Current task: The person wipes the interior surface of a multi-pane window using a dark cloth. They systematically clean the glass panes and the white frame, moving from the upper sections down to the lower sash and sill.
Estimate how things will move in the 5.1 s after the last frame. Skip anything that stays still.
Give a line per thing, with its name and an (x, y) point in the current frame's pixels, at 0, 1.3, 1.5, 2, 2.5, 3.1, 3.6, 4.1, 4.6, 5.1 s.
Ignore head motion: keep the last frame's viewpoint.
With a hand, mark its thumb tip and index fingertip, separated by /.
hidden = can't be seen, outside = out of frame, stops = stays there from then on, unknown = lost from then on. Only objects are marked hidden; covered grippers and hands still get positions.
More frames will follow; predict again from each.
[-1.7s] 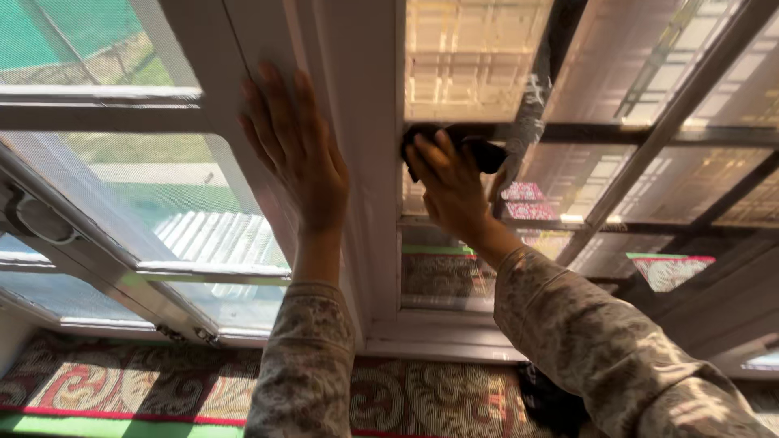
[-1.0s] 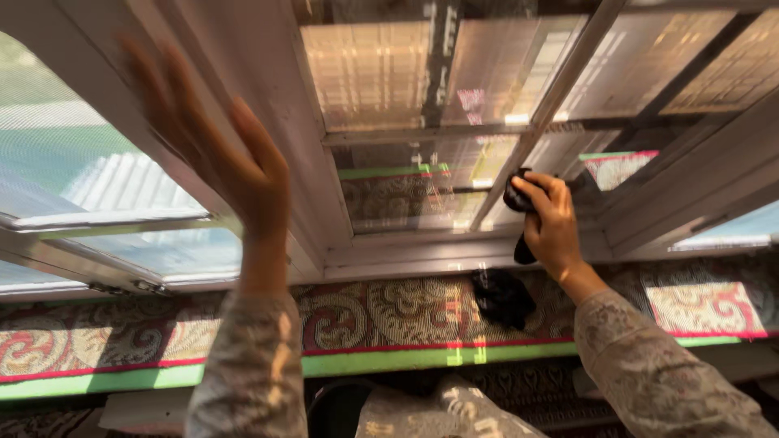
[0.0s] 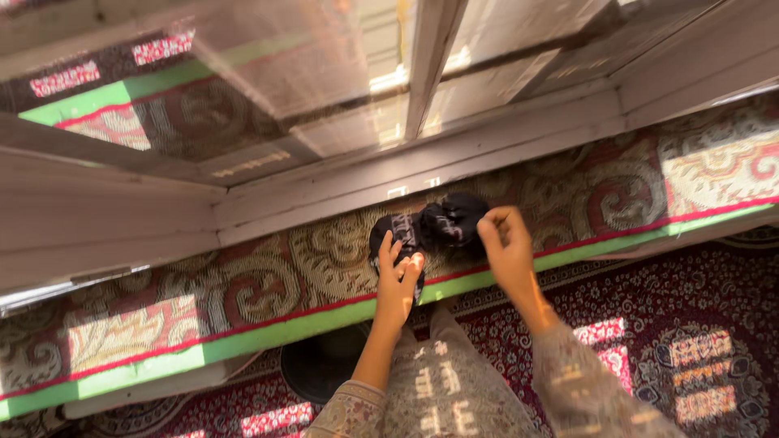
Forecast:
plain black cloth: (458, 223) outside outside outside (521, 68) (561, 49) outside outside outside outside
left hand: (416, 253)/(391, 232) (553, 183)/(574, 129) (532, 193)/(539, 137) (496, 221)/(502, 161) (470, 220)/(476, 179) (460, 217)/(472, 178) (597, 227)/(609, 160) outside outside (677, 222)/(658, 175)

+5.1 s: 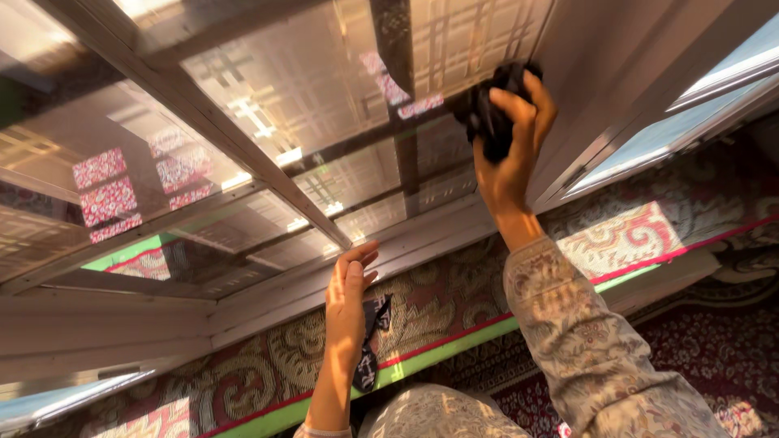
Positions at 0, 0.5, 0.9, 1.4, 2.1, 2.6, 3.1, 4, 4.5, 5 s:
plain black cloth: (497, 112) (438, 227) (380, 260) (429, 276) (439, 247) (440, 248) (439, 247) (434, 247) stops
left hand: (352, 262)/(372, 245) (344, 298)/(361, 291) (362, 296)/(355, 285) (389, 280)/(388, 270) (395, 270)/(403, 251) stops
right hand: (481, 134)/(492, 104) (431, 231)/(444, 213) (377, 267)/(375, 250) (468, 265)/(463, 274) (460, 205)/(468, 209) (466, 200)/(468, 205) (458, 204)/(462, 203) (441, 212)/(443, 211) (439, 211)/(442, 210) (428, 216)/(432, 215)

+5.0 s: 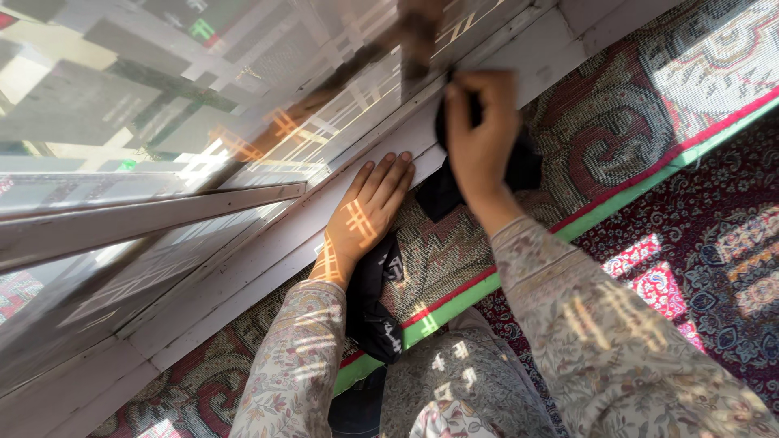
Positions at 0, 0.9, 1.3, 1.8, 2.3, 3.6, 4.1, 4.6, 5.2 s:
plain black cloth: (469, 156) (452, 166) (451, 185) (392, 223) (381, 241) (371, 233) (377, 214) (429, 182) (498, 150)
left hand: (394, 198)/(409, 164) (394, 201)/(406, 168) (348, 261)/(358, 241) (294, 301)/(302, 284) (277, 316)/(284, 294) (279, 314)/(282, 289) (291, 302)/(295, 279) (332, 273)/(342, 252) (391, 239)/(404, 216)
right hand: (460, 83)/(468, 80) (435, 94)/(445, 92) (375, 147)/(382, 140) (297, 201)/(308, 201) (295, 208)/(304, 207) (322, 176)/(336, 169) (357, 142)/(372, 140) (428, 90)/(444, 85) (528, 31)/(547, 37)

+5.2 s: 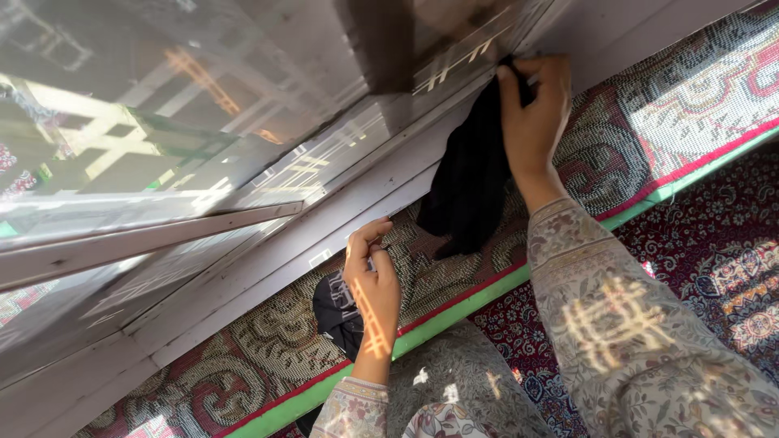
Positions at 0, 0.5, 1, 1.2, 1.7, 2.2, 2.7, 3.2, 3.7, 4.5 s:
plain black cloth: (472, 170) (477, 169) (480, 173) (482, 174) (509, 292) hidden hidden hidden hidden hidden
left hand: (375, 245)/(387, 225) (378, 242)/(388, 223) (377, 244)/(390, 225) (379, 250)/(390, 231) (509, 321)/(501, 259) unknown
right hand: (498, 70)/(514, 76) (512, 64)/(524, 71) (511, 65)/(523, 72) (518, 70)/(528, 75) (556, 269)/(553, 232) unknown

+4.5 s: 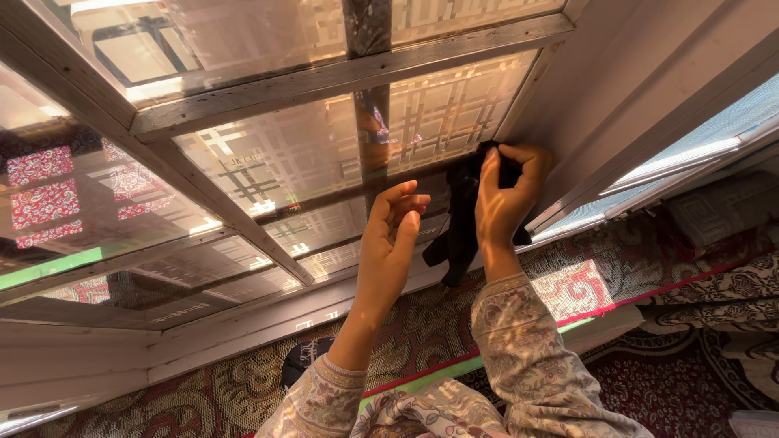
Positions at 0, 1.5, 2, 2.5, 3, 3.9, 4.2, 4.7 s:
plain black cloth: (470, 213) (447, 227) (440, 241) (437, 248) (429, 250) (430, 232) (422, 164) (223, 222)
left hand: (414, 217)/(413, 186) (410, 221)/(415, 208) (411, 220)/(416, 208) (413, 220)/(417, 209) (411, 224)/(414, 213) (365, 228)/(373, 209) (292, 251)/(301, 225) (196, 294)/(204, 272)
right hand: (492, 146)/(503, 149) (463, 200)/(472, 201) (452, 217)/(460, 217) (449, 226)/(456, 226) (442, 229)/(448, 230) (473, 187)/(480, 183) (526, 57)/(539, 53) (226, 140)/(244, 130)

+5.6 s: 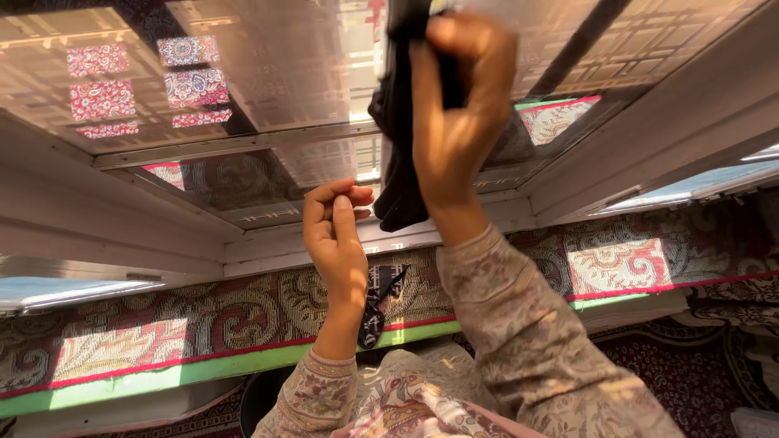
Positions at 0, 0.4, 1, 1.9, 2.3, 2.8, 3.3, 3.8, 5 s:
plain black cloth: (404, 128) (386, 190) (380, 196) (381, 201) (380, 203) (387, 214) (404, 214) (448, 220) (655, 110)
left hand: (341, 199)/(349, 185) (328, 205)/(338, 193) (318, 224)/(327, 213) (322, 228)/(333, 217) (323, 235)/(333, 226) (333, 244)/(343, 236) (363, 231)/(370, 225) (397, 231)/(389, 216) (403, 30)/outside
right hand: (415, 65)/(433, 57) (393, 150)/(404, 146) (397, 157)/(407, 151) (391, 167)/(398, 165) (391, 177)/(397, 175) (398, 191)/(402, 190) (395, 209)/(400, 202) (477, 194)/(481, 191) (739, 48)/outside

